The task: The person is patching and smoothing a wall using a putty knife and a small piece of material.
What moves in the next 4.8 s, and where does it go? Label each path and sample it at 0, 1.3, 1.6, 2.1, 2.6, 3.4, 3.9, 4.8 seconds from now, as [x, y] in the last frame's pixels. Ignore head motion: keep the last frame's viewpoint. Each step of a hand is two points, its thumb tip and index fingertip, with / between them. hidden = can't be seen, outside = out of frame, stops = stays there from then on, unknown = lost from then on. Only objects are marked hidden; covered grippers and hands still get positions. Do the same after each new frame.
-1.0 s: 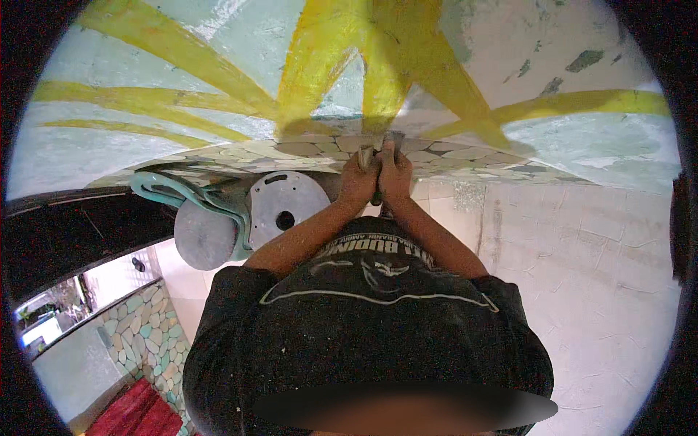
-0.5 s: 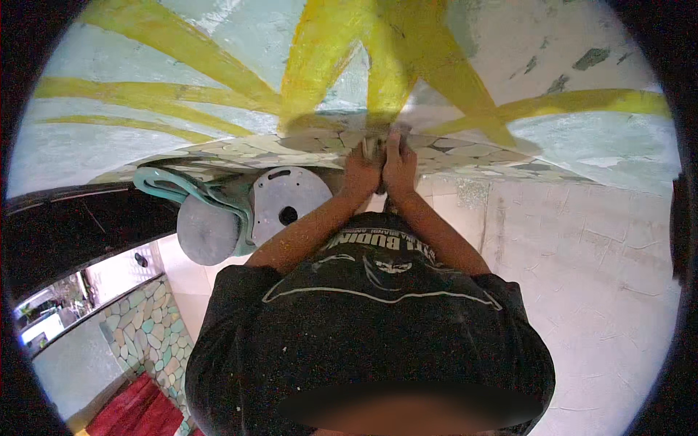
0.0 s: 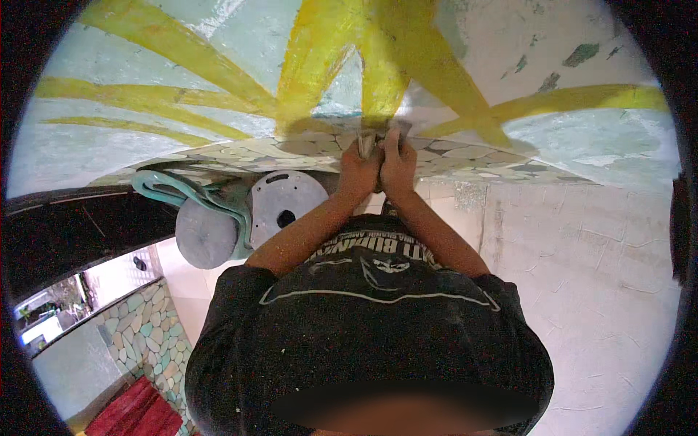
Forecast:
metal putty knife: [385, 155] [386, 155] [386, 153] [387, 155] [384, 156] [392, 150] [378, 155] [371, 161]
left hand: [381, 147]/[377, 142] [382, 148]/[378, 144] [379, 145]/[375, 142] [379, 148]/[377, 146] [379, 152]/[374, 148] [373, 146]/[363, 138] [366, 151]/[359, 134] [370, 165]/[359, 140]
right hand: [388, 135]/[380, 149] [391, 134]/[380, 147] [390, 129]/[379, 143] [387, 131]/[378, 145] [385, 135]/[378, 146] [392, 135]/[384, 146] [377, 153]/[381, 152] [374, 160]/[378, 152]

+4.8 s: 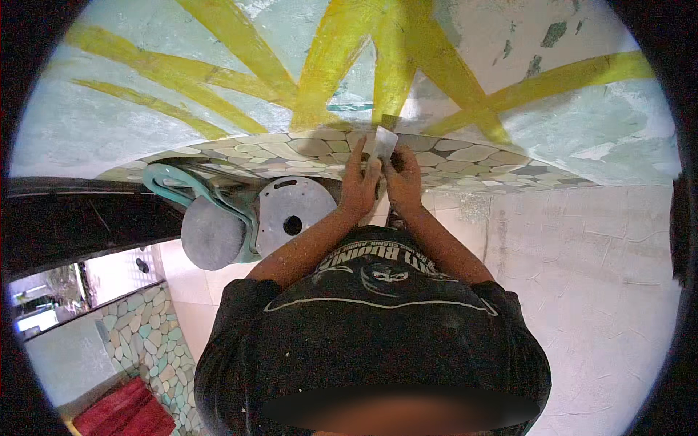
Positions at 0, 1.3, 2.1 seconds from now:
metal putty knife: [378, 159] [339, 134] [341, 134]
left hand: [377, 161]/[367, 140] [338, 136]/[348, 148] [341, 132]/[349, 142]
right hand: [382, 158]/[385, 151] [387, 125]/[403, 121] [385, 132]/[404, 128]

